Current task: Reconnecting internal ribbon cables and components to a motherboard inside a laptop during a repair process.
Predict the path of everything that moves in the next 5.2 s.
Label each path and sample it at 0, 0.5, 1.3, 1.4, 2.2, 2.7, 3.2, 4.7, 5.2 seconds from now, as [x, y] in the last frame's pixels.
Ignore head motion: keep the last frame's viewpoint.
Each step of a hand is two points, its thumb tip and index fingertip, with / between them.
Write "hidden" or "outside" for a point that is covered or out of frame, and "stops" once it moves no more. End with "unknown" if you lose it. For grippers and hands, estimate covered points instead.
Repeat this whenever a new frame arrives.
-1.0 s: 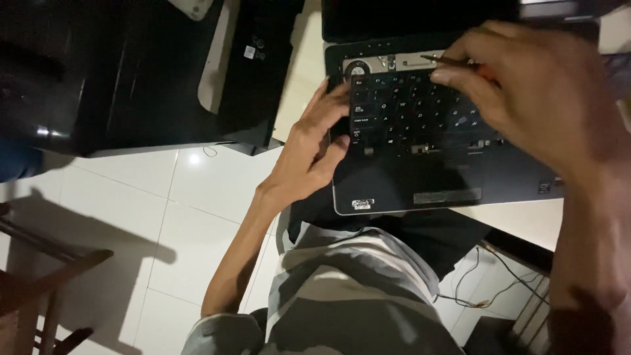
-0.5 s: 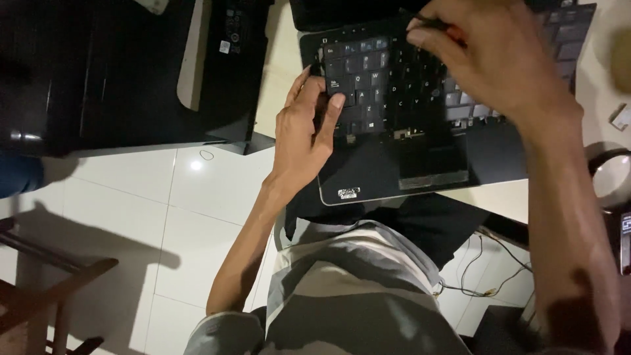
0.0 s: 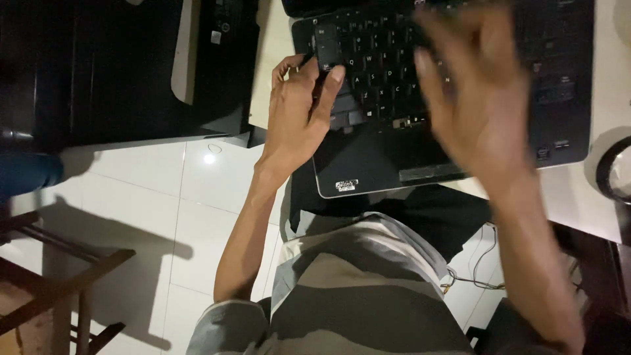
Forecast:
black laptop keyboard: [439, 61] [447, 68] [458, 72] [458, 71] [454, 65] [451, 63] [454, 62] [449, 63] [447, 61]
small screwdriver with orange collar: [456, 12] [406, 157] [396, 155] [396, 154] [411, 150] [425, 144] [433, 180] [427, 105] [423, 127]
left hand: [338, 75]/[337, 72] [345, 71]/[325, 83] [364, 93]/[331, 49] [364, 92]/[333, 52] [363, 85]/[336, 53] [359, 85]/[331, 48] [359, 103]/[310, 29] [339, 87]/[336, 53] [332, 92]/[340, 57]
right hand: [421, 59]/[423, 20] [402, 166]/[403, 149] [392, 164]/[393, 152] [390, 164]/[392, 151] [407, 161]/[409, 146] [427, 151]/[427, 143] [428, 180]/[426, 160] [452, 94]/[433, 103] [434, 132]/[422, 119]

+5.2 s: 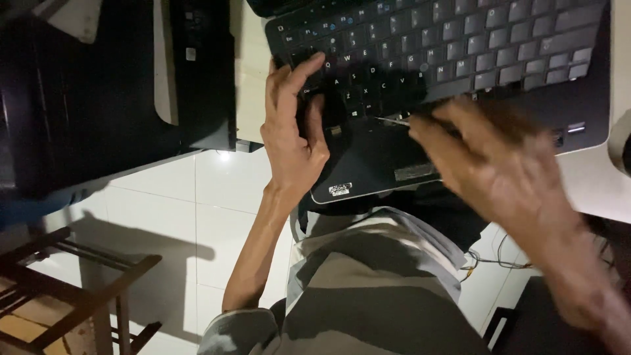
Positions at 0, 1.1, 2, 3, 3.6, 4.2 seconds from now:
black laptop keyboard: [434, 54] [454, 82] [439, 80] [433, 78] [431, 81] [432, 85]
small screwdriver with orange collar: [416, 126] [479, 111] [436, 105] [396, 156] [400, 150] [378, 160]
left hand: [314, 98]/[315, 64] [362, 125]/[324, 64] [360, 114]/[285, 47] [357, 119]/[273, 47] [352, 119]/[274, 53] [353, 118]/[275, 56]
right hand: [430, 129]/[414, 117] [452, 136]/[458, 100] [434, 103]/[441, 99] [396, 162]/[393, 160] [392, 159]/[395, 151] [383, 178]/[372, 167]

